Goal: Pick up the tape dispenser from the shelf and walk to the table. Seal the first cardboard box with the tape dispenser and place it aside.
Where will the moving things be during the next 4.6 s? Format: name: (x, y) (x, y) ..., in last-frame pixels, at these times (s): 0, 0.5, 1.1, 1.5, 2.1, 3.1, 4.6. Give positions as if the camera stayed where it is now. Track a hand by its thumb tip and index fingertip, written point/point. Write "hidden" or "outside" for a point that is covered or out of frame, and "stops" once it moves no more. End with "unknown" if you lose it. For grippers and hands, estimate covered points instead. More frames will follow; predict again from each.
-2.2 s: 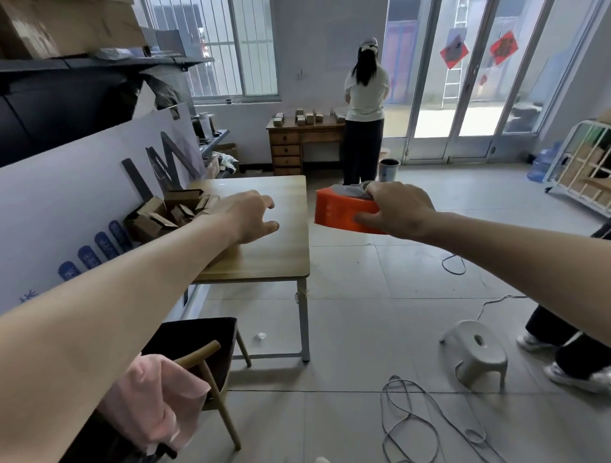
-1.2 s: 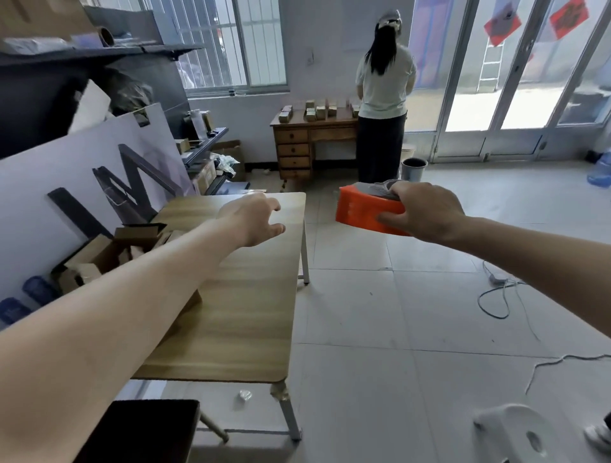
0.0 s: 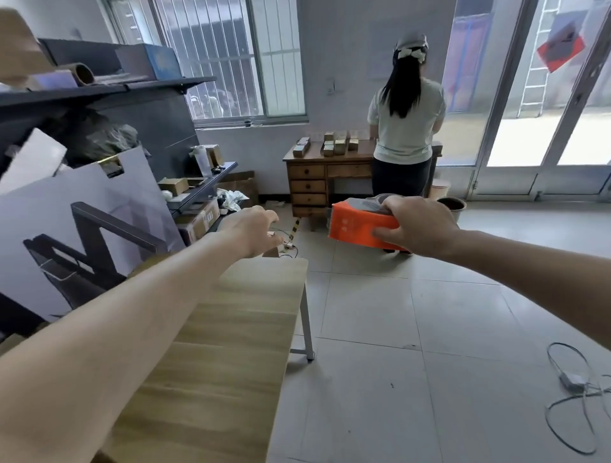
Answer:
orange tape dispenser: (366, 223) (379, 191) (328, 165) (291, 151) (219, 155) (150, 214) (135, 321)
small oblong cardboard box: hidden hidden hidden hidden hidden (162, 285) (78, 427)
left hand: (283, 235)/(276, 216) (312, 208)/(301, 205) (286, 179)/(279, 172) (255, 168)/(247, 163) (180, 175)/(164, 174) (124, 265)/(99, 277) (99, 401)/(61, 418)
right hand: (369, 225)/(381, 205) (382, 191)/(389, 180) (331, 164)/(333, 154) (292, 150)/(295, 142) (220, 153)/(214, 144) (154, 208)/(138, 203) (140, 318)/(139, 312)

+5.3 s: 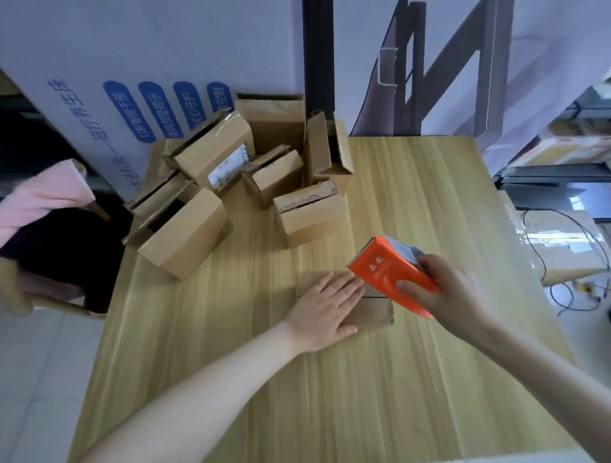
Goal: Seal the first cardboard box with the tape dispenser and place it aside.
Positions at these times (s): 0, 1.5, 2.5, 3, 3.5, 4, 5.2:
orange tape dispenser: (393, 274) (397, 271) (426, 301) (415, 301) (415, 302) (415, 301) (450, 314)
small oblong cardboard box: (346, 302) (359, 309) stops
left hand: (356, 327)/(359, 286) (315, 245)/(336, 240) (302, 282)/(304, 289) (305, 291)/(304, 295) (297, 292)/(289, 291) (363, 274)/(360, 260) (387, 291)/(365, 281)
right hand: (399, 284)/(410, 274) (396, 272)/(407, 276) (406, 296)/(431, 290) (397, 295)/(418, 286) (397, 297)/(418, 285) (400, 297)/(423, 290) (440, 306)/(464, 306)

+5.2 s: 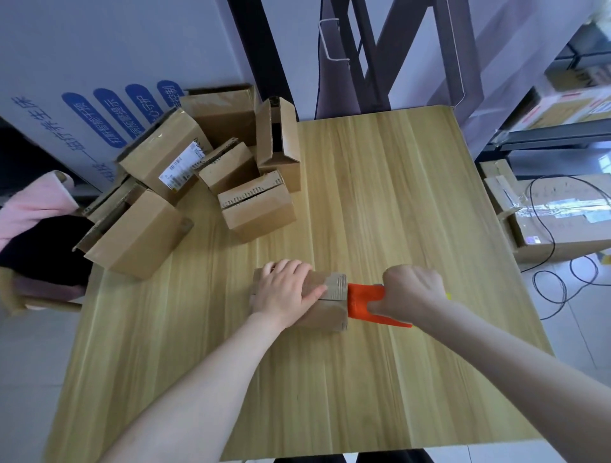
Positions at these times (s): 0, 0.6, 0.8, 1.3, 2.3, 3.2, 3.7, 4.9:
orange tape dispenser: (380, 304) (376, 273) (359, 272) (340, 278) (312, 281) (373, 295) (355, 319) (350, 296)
small oblong cardboard box: (301, 300) (279, 316) (285, 342) (278, 342) stops
left hand: (322, 282)/(309, 272) (277, 287)/(259, 290) (277, 270)/(272, 262) (278, 243)/(291, 240) (264, 244)/(263, 244) (254, 249)/(250, 244) (255, 275)/(253, 271) (259, 284)/(247, 278)
right hand: (372, 296)/(394, 295) (376, 276)/(393, 282) (367, 283)/(378, 283) (348, 297)/(363, 287) (316, 287)/(336, 293) (372, 299)/(396, 301) (351, 324)/(373, 317) (346, 294)/(372, 295)

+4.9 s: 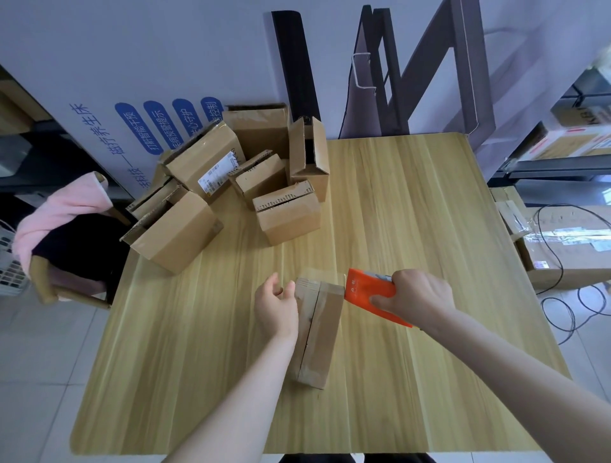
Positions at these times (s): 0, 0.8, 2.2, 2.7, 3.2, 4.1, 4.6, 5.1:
orange tape dispenser: (378, 295) (370, 288) (371, 261) (372, 263) (382, 262) (377, 262) (369, 261) (345, 261)
small oblong cardboard box: (314, 332) (320, 329) (348, 291) (343, 291) (335, 310) (298, 334) stops
left hand: (290, 281)/(278, 276) (300, 285)/(296, 281) (331, 273)/(314, 249) (329, 267)/(322, 256) (314, 307)/(281, 301) (309, 227)/(326, 234) (314, 227)/(319, 224) (300, 226)/(302, 226)
right hand: (374, 292)/(398, 295) (369, 282)/(381, 283) (372, 245)/(376, 266) (374, 247)/(377, 269) (383, 254)/(385, 272) (381, 265)/(384, 272) (374, 268)/(381, 270) (346, 264)/(364, 269)

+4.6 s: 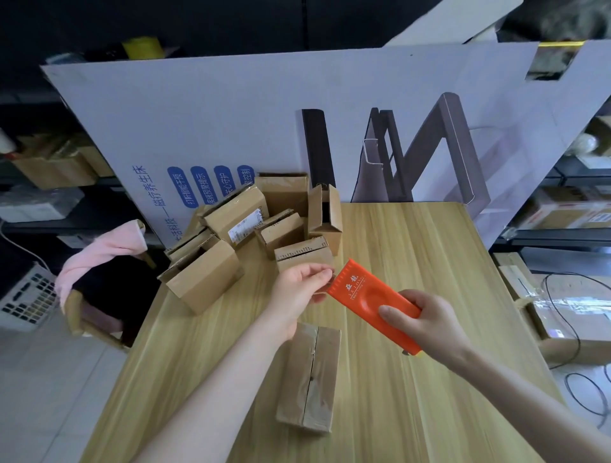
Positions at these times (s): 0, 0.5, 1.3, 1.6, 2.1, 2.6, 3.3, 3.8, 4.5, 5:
orange tape dispenser: (375, 305) (355, 302) (401, 329) (387, 335) (366, 337) (356, 330) (366, 296) (349, 309) (374, 307) (373, 300)
small oblong cardboard box: (309, 376) (309, 376) (309, 376) (309, 376) (309, 376) (310, 374) (349, 355) (345, 357) (351, 356) (353, 351)
left hand: (330, 273)/(334, 271) (318, 273)/(320, 272) (285, 294)/(285, 292) (288, 317)/(289, 311) (289, 334)/(291, 324) (300, 329)/(296, 325) (315, 349)/(308, 365) (320, 309)/(316, 317) (316, 315)/(338, 321) (330, 333)/(327, 323)
right hand: (380, 311)/(386, 313) (356, 304)/(370, 310) (394, 327)/(416, 329) (379, 330)/(401, 331) (363, 332)/(382, 334) (352, 321)/(364, 327) (367, 292)/(372, 308) (349, 314)/(361, 330) (374, 306)/(374, 317) (376, 295)/(373, 308)

